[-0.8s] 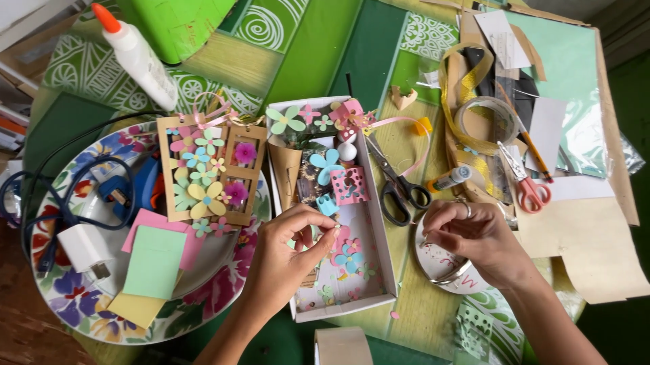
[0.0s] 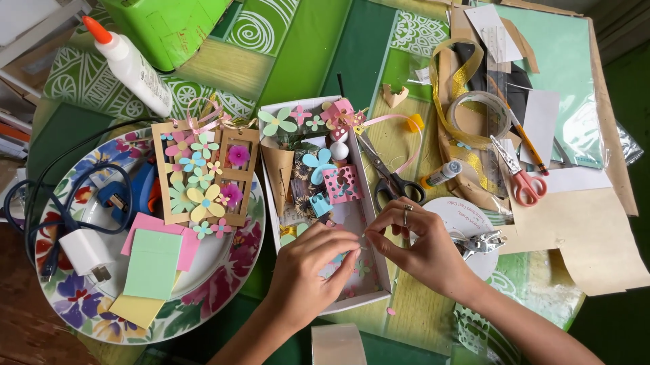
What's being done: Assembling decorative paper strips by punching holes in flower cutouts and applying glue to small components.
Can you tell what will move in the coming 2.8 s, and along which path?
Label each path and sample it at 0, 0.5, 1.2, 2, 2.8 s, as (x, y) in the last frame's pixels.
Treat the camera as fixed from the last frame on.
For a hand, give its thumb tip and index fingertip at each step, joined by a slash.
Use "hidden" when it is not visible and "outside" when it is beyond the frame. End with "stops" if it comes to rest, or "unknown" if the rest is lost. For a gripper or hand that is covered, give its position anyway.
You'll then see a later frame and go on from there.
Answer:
tiny paper flower cutout: (363, 238) (366, 228) hidden hidden (456, 177)
left hand: (358, 249)/(359, 251) (355, 247)/(354, 251) (420, 201)/(422, 203) (444, 186)/(445, 185) (444, 186)/(445, 186)
right hand: (367, 236)/(366, 239) (370, 230)/(369, 233) (464, 166)/(469, 171) (457, 174)/(466, 171) (459, 187)/(457, 177)

